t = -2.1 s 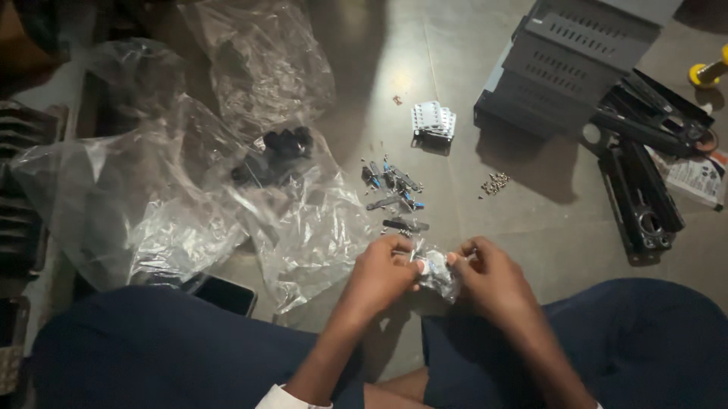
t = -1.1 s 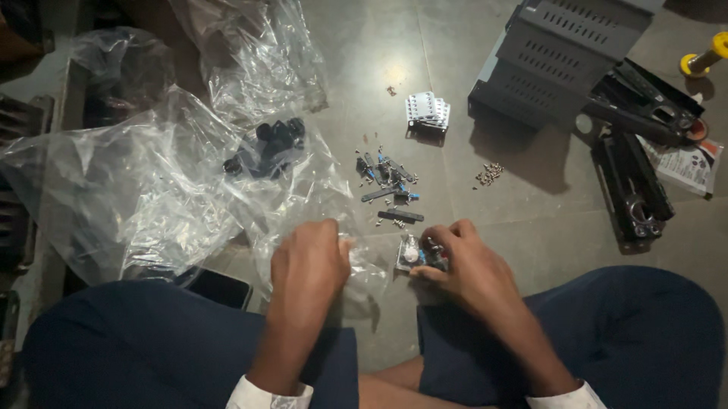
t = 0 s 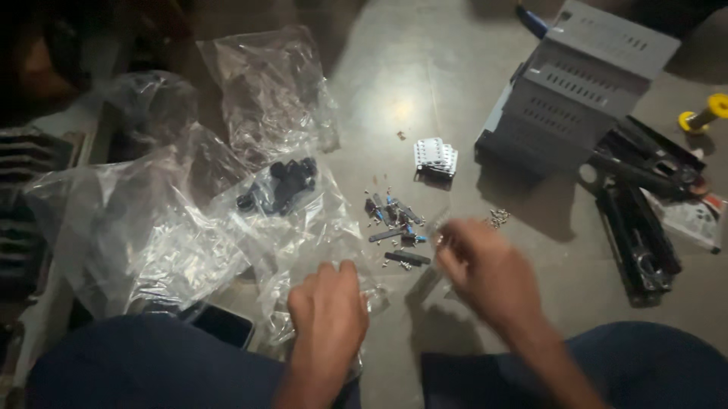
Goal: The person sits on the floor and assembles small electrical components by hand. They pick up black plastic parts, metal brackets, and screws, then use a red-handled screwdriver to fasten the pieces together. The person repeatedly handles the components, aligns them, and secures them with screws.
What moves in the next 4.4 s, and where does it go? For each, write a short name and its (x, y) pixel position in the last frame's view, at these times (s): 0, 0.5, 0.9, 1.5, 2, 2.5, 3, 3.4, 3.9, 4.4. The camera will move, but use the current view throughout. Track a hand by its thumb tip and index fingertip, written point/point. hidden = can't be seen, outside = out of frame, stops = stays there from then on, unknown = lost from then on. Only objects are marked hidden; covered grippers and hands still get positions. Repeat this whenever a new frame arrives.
small clear outer plastic bag: (371, 300) (354, 323) (338, 345) stops
white perforated plate: (437, 264) (448, 155) stops
small clear parts pouch: hidden (477, 287) (473, 289) (441, 268) (436, 265) (421, 262) (429, 259) (438, 260) (426, 262) (424, 262)
red-handled screwdriver: hidden (480, 168) hidden hidden hidden (455, 263) (451, 259) (475, 252) (486, 258) (479, 260)
small black component with blue shaft: hidden hidden (477, 292) (459, 282) (439, 273) (425, 264) (427, 265) (428, 266) (430, 268) hidden
left hand: (363, 295)/(351, 276) (392, 272)/(379, 269) (438, 287)/(426, 272) (444, 267)/(434, 255) (418, 240)/(418, 247) (412, 242)/(413, 245) (422, 254)/(423, 252) (428, 257)/(429, 255) (405, 238)/(408, 243) (438, 255)/(411, 230)
right hand: (441, 251)/(444, 238) (458, 169)/(467, 161) (490, 299)/(495, 288) (474, 278)/(459, 262) (459, 259)/(454, 257) (448, 272)/(450, 246) (443, 266)/(451, 247) (461, 249)/(472, 241) (455, 255)/(457, 249) (452, 256)/(445, 255)

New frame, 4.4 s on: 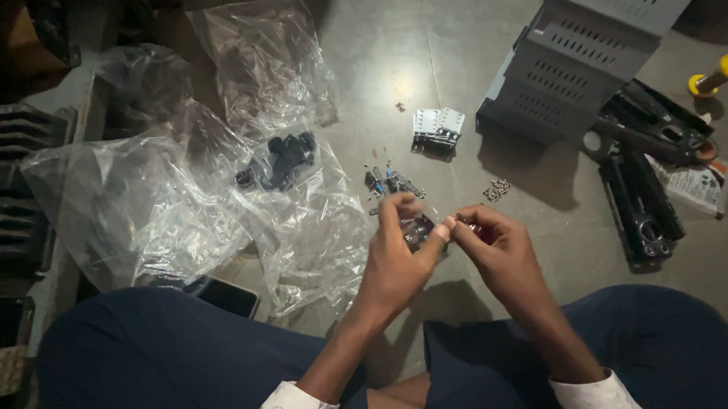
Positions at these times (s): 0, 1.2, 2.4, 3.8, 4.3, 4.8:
small clear parts pouch: (424, 231) (431, 234) (431, 226) (491, 211) (503, 207) (503, 207)
round black knob: hidden hidden (439, 238) (439, 238) (446, 230) (480, 223)
small black component with blue shaft: hidden (422, 234) hidden (423, 257) stops
left hand: (438, 224)/(411, 201) (405, 216)/(405, 217) (412, 220)/(407, 202) (402, 243)/(406, 229) (401, 242)/(411, 231) (403, 234)/(396, 223)
right hand: (452, 226)/(445, 226) (451, 224)/(448, 226) (452, 231)/(454, 204) (497, 218)/(512, 196) (450, 243)/(453, 223) (453, 230)/(456, 229)

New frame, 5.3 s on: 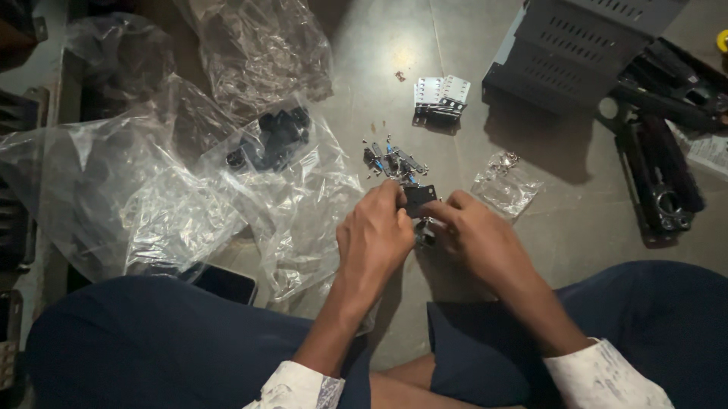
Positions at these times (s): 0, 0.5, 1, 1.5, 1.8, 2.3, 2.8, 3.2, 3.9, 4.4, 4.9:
left hand: (401, 210)/(397, 199) (399, 203)/(397, 193) (401, 203)/(399, 196) (403, 205)/(403, 196) (407, 204)/(405, 196) (413, 209)/(410, 211) (411, 207)/(417, 211) (401, 194)/(423, 205) (401, 194)/(417, 204) (392, 186)/(403, 175) (450, 215)/(443, 175)
right hand: (441, 238)/(426, 210) (480, 182)/(478, 178) (476, 214)/(479, 203) (469, 207)/(469, 203) (466, 204)/(471, 202) (429, 211)/(432, 206) (426, 212)/(426, 205) (423, 223)/(415, 202) (453, 188)/(433, 198) (495, 166)/(438, 190) (463, 183)/(446, 198)

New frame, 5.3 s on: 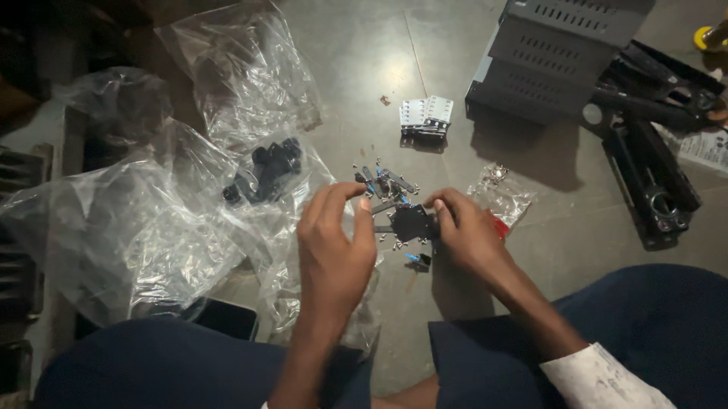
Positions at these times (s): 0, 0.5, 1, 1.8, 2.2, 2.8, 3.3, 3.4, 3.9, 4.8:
black square plate: (411, 223) (410, 224) (422, 202) (360, 266) hidden hidden hidden hidden hidden hidden
clear plastic bag of black knobs: (278, 210) (278, 210) (298, 206) (290, 199) (272, 184) (262, 203) (254, 178) (253, 179) (314, 191) (301, 216)
left hand: (360, 202)/(358, 190) (339, 262)/(322, 217) (301, 263)/(300, 243) (335, 228)/(326, 202) (316, 217)/(310, 193) (214, 194)/(223, 199) (210, 190)/(181, 127) (251, 198)/(211, 132) (371, 240)/(372, 202) (290, 198)/(289, 170)
right hand: (438, 205)/(431, 203) (422, 210)/(430, 206) (432, 196)/(438, 215) (366, 258)/(363, 269) (297, 198)/(277, 204) (402, 230)/(394, 225) (442, 205)/(440, 201) (436, 210)/(434, 202) (353, 252)/(348, 206) (366, 237)/(319, 242)

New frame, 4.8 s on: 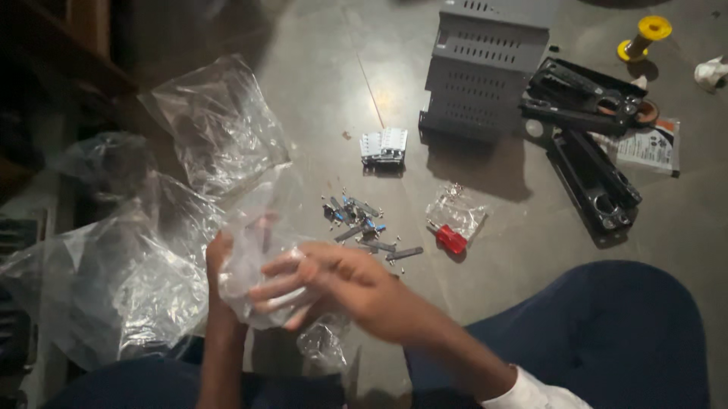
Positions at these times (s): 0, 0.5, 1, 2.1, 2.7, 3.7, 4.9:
clear plastic bag of black knobs: (268, 250) (362, 245) (403, 231) (327, 235) (336, 232) (347, 226) (327, 277)
left hand: (265, 233)/(265, 208) (334, 262)/(324, 240) (352, 269)/(344, 247) (334, 240)/(338, 233) (343, 246)/(334, 246) (347, 254)/(353, 241) (279, 221)/(288, 232)
right hand: (313, 263)/(278, 271) (417, 174)/(406, 175) (471, 163)/(458, 162) (361, 249)/(357, 242) (359, 244)/(361, 230) (377, 255)/(347, 215) (335, 290)/(348, 300)

